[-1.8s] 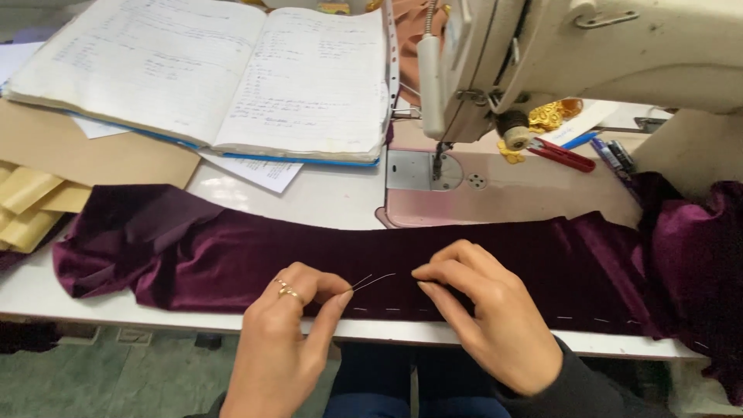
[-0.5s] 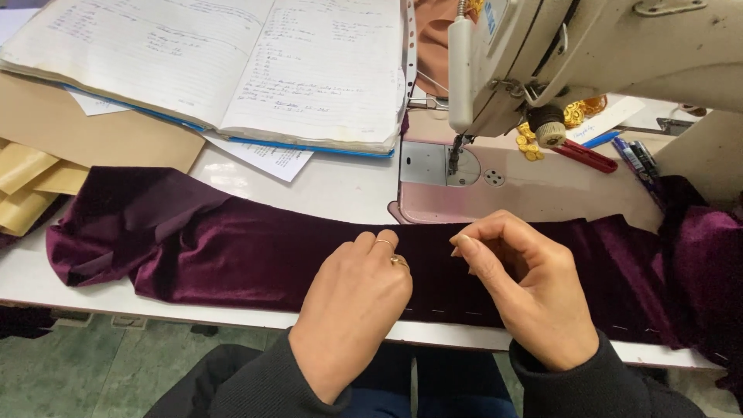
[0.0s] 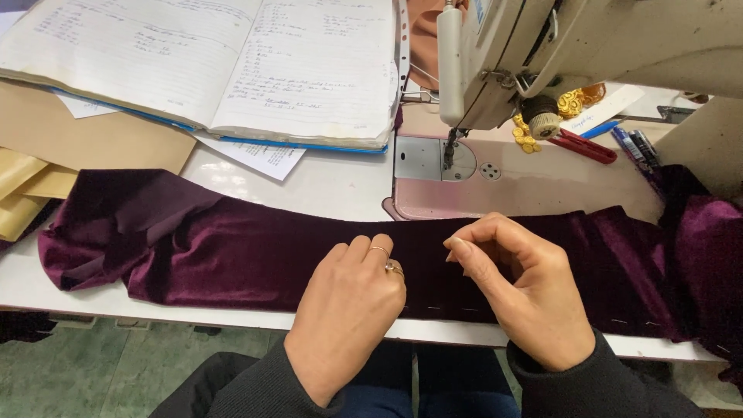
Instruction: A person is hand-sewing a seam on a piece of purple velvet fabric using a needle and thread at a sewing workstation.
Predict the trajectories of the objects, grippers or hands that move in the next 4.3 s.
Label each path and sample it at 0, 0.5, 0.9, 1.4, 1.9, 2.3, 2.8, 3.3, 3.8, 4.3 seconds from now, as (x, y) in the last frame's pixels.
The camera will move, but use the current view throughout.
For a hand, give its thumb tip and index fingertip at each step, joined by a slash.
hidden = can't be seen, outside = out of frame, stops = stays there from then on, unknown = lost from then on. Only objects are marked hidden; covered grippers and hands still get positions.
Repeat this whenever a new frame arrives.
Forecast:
hand sewing needle: hidden hidden hidden (318, 257) (308, 265) (301, 271) (292, 279) (287, 284) (270, 273) (315, 293)
white thread: hidden hidden hidden (337, 284) (326, 289) (326, 293) (317, 307) (305, 298) (318, 288) (324, 287)
left hand: (364, 271)/(373, 303) (376, 267)/(378, 289) (381, 255)/(381, 288) (336, 282)/(335, 282) (302, 310)/(309, 300) (285, 320)/(296, 292) (310, 309)/(312, 299) (297, 301)/(306, 312) (282, 302)/(293, 274) (318, 314)/(324, 304)
right hand: (453, 246)/(450, 257) (438, 250)/(434, 261) (441, 253)/(437, 263) (358, 297)/(338, 279) (332, 295)/(333, 304) (332, 299)/(338, 313) (323, 310)/(328, 323) (315, 310)/(305, 303) (325, 290)/(321, 293) (334, 289)/(329, 293)

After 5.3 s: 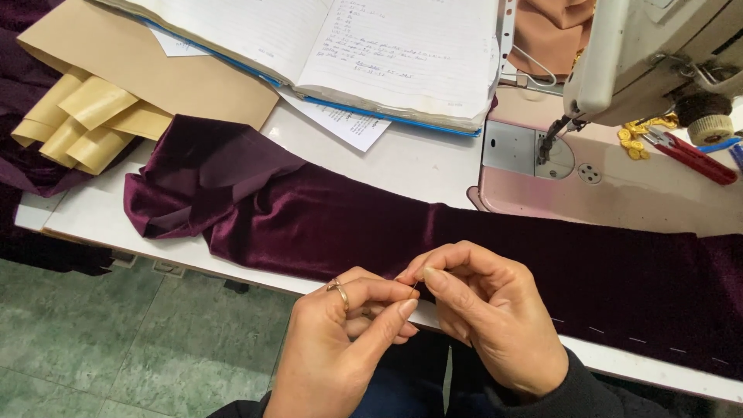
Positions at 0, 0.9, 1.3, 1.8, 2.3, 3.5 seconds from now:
hand sewing needle: (414, 286) (416, 286) (417, 287) (416, 289) (412, 297) (443, 286)
white thread: (419, 279) (420, 281) (419, 281) (432, 280) (435, 283) hidden
left hand: (411, 306)/(417, 298) (414, 305)/(420, 300) (414, 305)/(420, 300) (415, 304)/(420, 301) (384, 301)/(391, 293) (147, 344)/(168, 329)
right hand: (429, 272)/(422, 285) (431, 272)/(422, 287) (428, 274)/(421, 287) (420, 289)/(408, 290) (422, 289)/(421, 293) (453, 273)/(448, 278)

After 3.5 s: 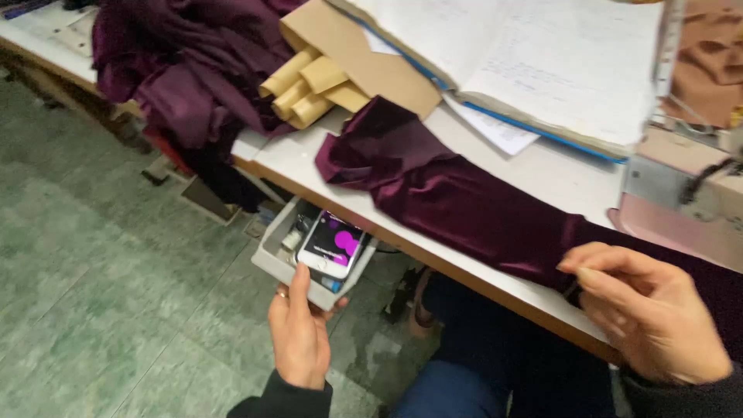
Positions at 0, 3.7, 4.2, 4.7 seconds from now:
hand sewing needle: (572, 287) (612, 316) stops
gray plastic drawer: (313, 253) (306, 270) stops
left hand: (301, 268)/(311, 264) (226, 285)/(214, 261) stops
right hand: (586, 277)/(579, 280) (592, 287)/(618, 288) (593, 287)/(616, 291) (592, 292)/(617, 301)

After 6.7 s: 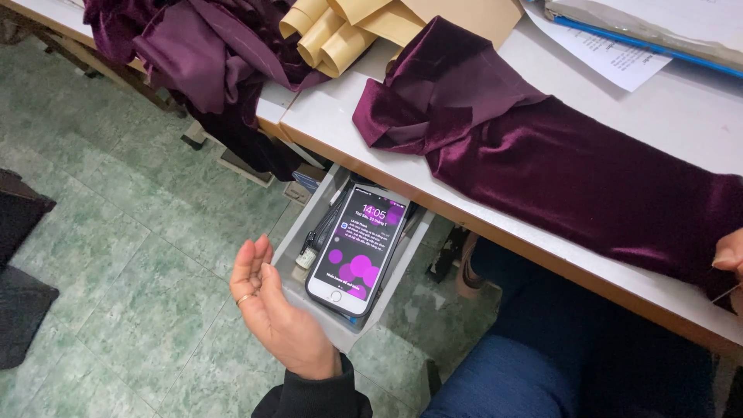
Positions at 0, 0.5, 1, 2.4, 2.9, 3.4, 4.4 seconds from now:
hand sewing needle: hidden (723, 291) (713, 298) (727, 274) outside (719, 290) (724, 271)
white thread: hidden hidden hidden outside (737, 297) (726, 295) (724, 278)
left hand: (262, 272)/(250, 246) (264, 269)/(251, 242) (263, 256)/(261, 228) (732, 300)/(720, 265) (723, 312)/(712, 312) (717, 303)/(707, 306) (737, 271)/(740, 265)

